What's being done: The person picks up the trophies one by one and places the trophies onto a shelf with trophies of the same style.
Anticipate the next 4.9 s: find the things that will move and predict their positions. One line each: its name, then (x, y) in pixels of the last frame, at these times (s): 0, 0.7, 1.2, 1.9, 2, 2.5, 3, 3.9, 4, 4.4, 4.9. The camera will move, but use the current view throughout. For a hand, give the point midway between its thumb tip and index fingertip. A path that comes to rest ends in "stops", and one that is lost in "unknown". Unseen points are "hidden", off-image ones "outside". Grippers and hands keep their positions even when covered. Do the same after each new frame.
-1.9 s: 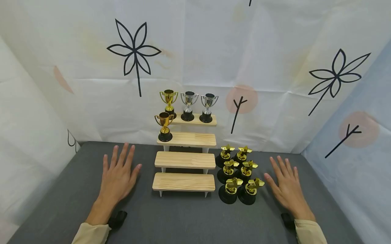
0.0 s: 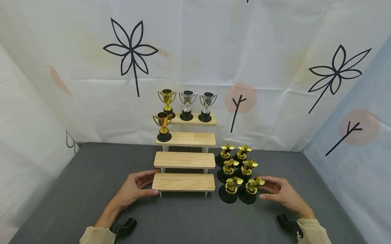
gold star trophy with black base: (251, 190) (250, 190) (252, 189) (266, 175) (266, 172) (241, 157) (203, 137) (183, 130) stops
right hand: (258, 188) (250, 191) (252, 191) (264, 176) (264, 173) (238, 160) (199, 141) (180, 134) (181, 133) (182, 132) (189, 131)

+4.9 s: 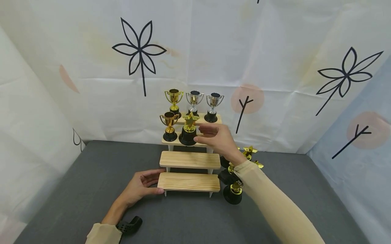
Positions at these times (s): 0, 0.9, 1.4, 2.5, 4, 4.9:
gold star trophy with black base: (235, 191) (235, 191) (235, 191) (235, 190) (222, 137) (210, 129)
right hand: (195, 132) (241, 168) (245, 176) (238, 183) (226, 128) (211, 120)

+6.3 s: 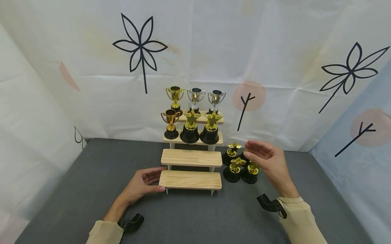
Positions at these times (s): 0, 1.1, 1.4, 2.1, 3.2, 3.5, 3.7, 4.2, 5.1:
gold star trophy with black base: (252, 171) (252, 171) (252, 171) (252, 171) (256, 168) (257, 168) (256, 167) (240, 157) (183, 151)
right hand: (247, 149) (266, 156) (265, 158) (258, 163) (263, 161) (265, 159) (264, 157) (246, 148) (182, 141)

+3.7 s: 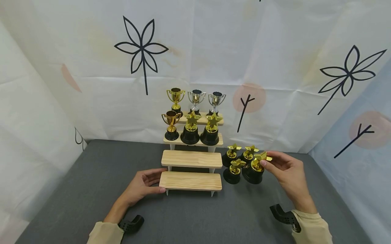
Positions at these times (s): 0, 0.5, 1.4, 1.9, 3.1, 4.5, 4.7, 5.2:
gold star trophy with black base: (256, 167) (240, 158) (184, 152) (173, 151) stops
right hand: (264, 158) (246, 149) (183, 142) (170, 141) (229, 154) (239, 165) stops

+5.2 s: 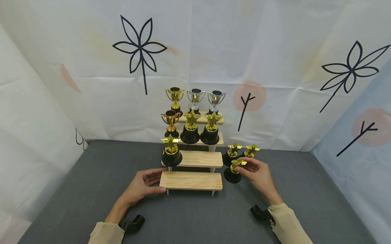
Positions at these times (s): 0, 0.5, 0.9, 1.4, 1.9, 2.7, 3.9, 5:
gold star trophy with black base: (235, 170) (234, 170) (239, 168) (237, 165) (219, 161) (197, 153) (192, 151) (193, 150)
right hand: (238, 164) (238, 164) (243, 162) (243, 158) (224, 155) (196, 146) (197, 144) (239, 152)

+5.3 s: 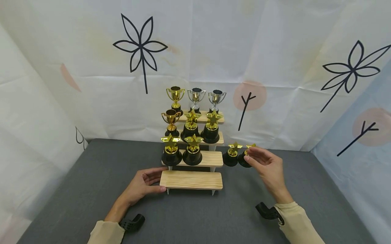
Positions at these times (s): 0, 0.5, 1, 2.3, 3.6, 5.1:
gold star trophy with black base: (247, 156) (247, 156) (249, 154) (255, 155) (219, 154) (213, 150)
right hand: (248, 154) (259, 149) (258, 148) (262, 151) (226, 148) (217, 146)

